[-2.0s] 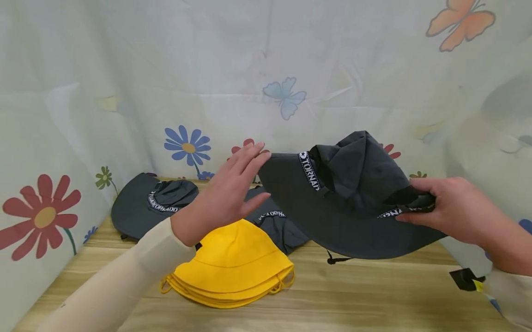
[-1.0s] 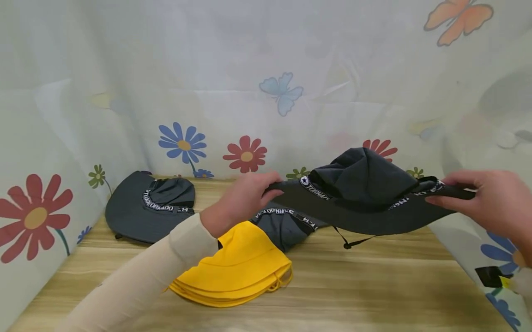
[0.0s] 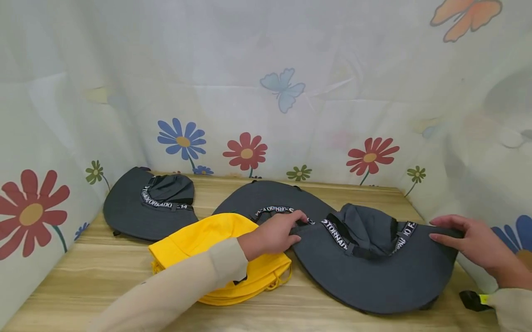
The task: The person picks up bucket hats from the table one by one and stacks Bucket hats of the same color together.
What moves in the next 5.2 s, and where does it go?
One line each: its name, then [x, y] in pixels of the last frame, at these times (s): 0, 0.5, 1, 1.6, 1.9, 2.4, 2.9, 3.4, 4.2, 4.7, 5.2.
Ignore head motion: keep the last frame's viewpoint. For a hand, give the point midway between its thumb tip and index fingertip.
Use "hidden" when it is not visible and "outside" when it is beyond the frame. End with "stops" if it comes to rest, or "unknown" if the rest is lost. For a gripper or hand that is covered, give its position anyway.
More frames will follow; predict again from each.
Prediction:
dark grey bucket hat with lettered band: [372, 261] [361, 269] [339, 265] stops
dark grey bucket hat with lettered band: [270, 201] [270, 201] [270, 201] [270, 201] [270, 201] [270, 201] [270, 201] [270, 201] [271, 206] [272, 197] [290, 179]
left hand: [307, 229] [299, 242] [260, 240] [245, 254] [244, 255] [243, 256] [247, 250] [246, 261] stops
right hand: [427, 226] [408, 237] [365, 249] [347, 265] [346, 266] [347, 251] [322, 204] [314, 202] [313, 198] [311, 187] [331, 180]

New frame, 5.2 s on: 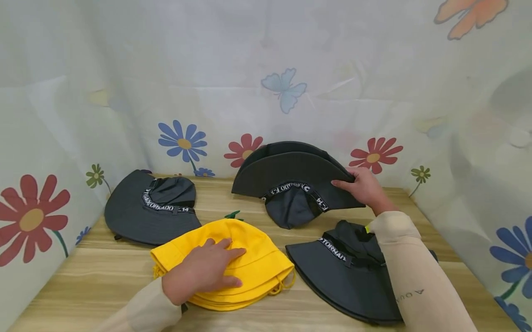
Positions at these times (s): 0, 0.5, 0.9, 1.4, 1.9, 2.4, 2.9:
dark grey bucket hat with lettered band: [293, 182] [303, 174] [305, 167] [310, 199] [318, 213] [304, 214] hidden
left hand: [249, 265] [248, 263] [244, 227] [227, 190] [263, 220] [255, 212] unknown
right hand: [334, 181] [351, 179] [360, 180] [364, 174] [365, 184] [364, 184] unknown

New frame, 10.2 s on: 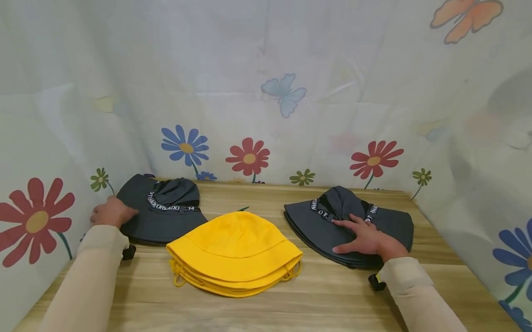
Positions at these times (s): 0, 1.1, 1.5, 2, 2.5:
dark grey bucket hat with lettered band: [160, 210] [164, 210] [163, 208] [163, 182] hidden
left hand: [132, 207] [133, 212] [129, 198] [140, 175] unknown

